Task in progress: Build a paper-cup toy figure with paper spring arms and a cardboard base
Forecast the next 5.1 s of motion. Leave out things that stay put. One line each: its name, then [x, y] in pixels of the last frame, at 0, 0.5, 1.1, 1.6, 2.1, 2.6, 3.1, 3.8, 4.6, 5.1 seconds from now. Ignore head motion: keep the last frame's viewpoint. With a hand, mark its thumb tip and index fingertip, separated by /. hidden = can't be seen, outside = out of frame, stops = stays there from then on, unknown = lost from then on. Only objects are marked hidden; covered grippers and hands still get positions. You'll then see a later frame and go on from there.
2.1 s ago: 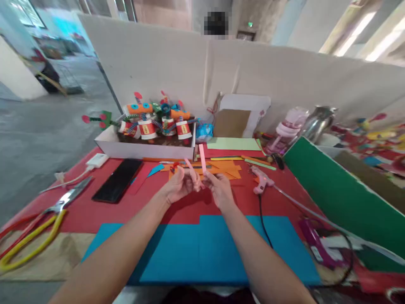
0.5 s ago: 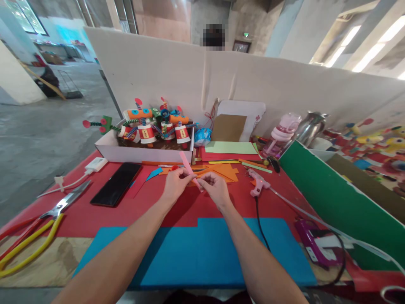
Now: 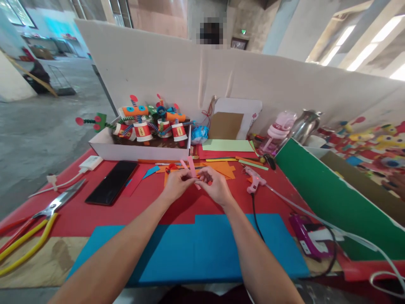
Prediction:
left hand: [198, 179]/[193, 182] [200, 182]/[194, 185] [194, 170]/[188, 175] [194, 171]/[188, 175] [193, 171]/[189, 175] [194, 171]/[188, 175] [197, 174]/[190, 177] [197, 177]/[193, 180] [197, 182]/[194, 182] [200, 178]/[197, 179]
right hand: [195, 181]/[197, 176] [194, 183]/[199, 176] [201, 176]/[202, 174] [202, 175]/[204, 173] [205, 178]/[203, 173] [203, 180]/[203, 174] [195, 177]/[199, 179] [194, 178]/[198, 175] [192, 182]/[194, 176] [194, 177]/[196, 173]

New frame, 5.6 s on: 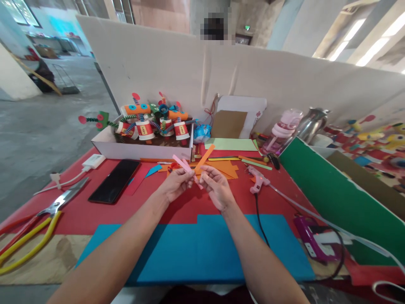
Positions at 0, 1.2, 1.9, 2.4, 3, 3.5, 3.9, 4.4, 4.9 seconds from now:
pink and orange folded paper strips: [195, 169] [210, 165] [206, 166] [208, 166] [209, 167] [203, 170] [197, 171] [195, 174] [199, 171]
left hand: [197, 172]/[194, 175] [149, 194]/[185, 214] [151, 186]/[189, 204] [191, 178]/[199, 184] [196, 168]/[192, 181] [201, 172]/[199, 170] [201, 174]/[197, 179] [201, 173]/[196, 177] [203, 174]/[199, 177]
right hand: [203, 174]/[202, 168] [209, 170]/[210, 173] [205, 171]/[207, 174] [208, 169]/[209, 172] [208, 170]/[210, 171] [202, 171]/[205, 174] [198, 175]/[198, 178] [196, 178]/[196, 177] [201, 174]/[200, 176]

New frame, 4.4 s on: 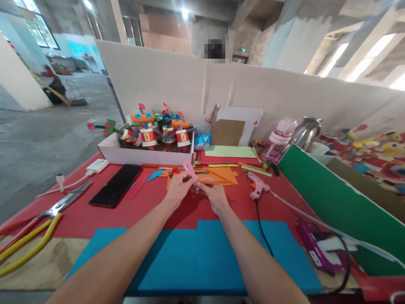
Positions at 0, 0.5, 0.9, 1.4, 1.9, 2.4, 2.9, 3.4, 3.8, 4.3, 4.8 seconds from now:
pink and orange folded paper strips: [195, 177] [199, 175] [198, 176] [199, 176] [197, 178] [205, 173] [199, 176] [200, 176] [200, 177] [198, 178] [200, 175]
right hand: [196, 181]/[196, 181] [201, 178]/[200, 180] [202, 179]/[202, 181] [200, 179]/[200, 179] [199, 178]/[200, 179] [206, 174]/[206, 175] [200, 178]/[200, 180] [199, 179]/[200, 184] [199, 179]/[201, 182] [198, 180]/[200, 182] [200, 178]/[202, 179]

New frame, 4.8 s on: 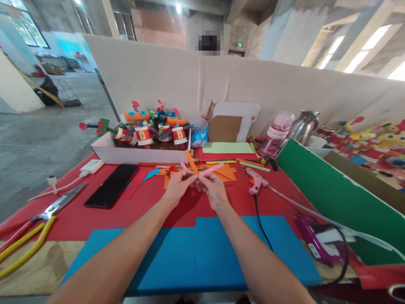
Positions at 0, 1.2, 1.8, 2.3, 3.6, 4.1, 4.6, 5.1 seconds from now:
right hand: [198, 175]/[200, 176] [209, 169]/[209, 173] [198, 176]/[200, 178] [199, 177]/[199, 177] [201, 172]/[202, 174] [197, 175]/[198, 179] [195, 177]/[198, 181] [199, 173]/[198, 175]

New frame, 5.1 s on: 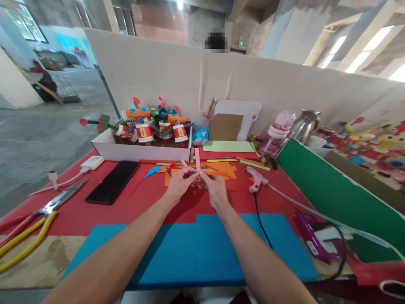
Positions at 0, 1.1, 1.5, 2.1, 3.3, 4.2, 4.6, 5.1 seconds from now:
left hand: [202, 173]/[198, 174] [202, 173]/[197, 177] [196, 169]/[192, 174] [201, 173]/[197, 177] [200, 172]/[198, 175] [199, 172]/[195, 174] [195, 167]/[194, 176] [196, 169]/[193, 175]
right hand: [200, 170]/[199, 173] [200, 170]/[198, 178] [220, 162]/[220, 166] [200, 174]/[200, 173] stops

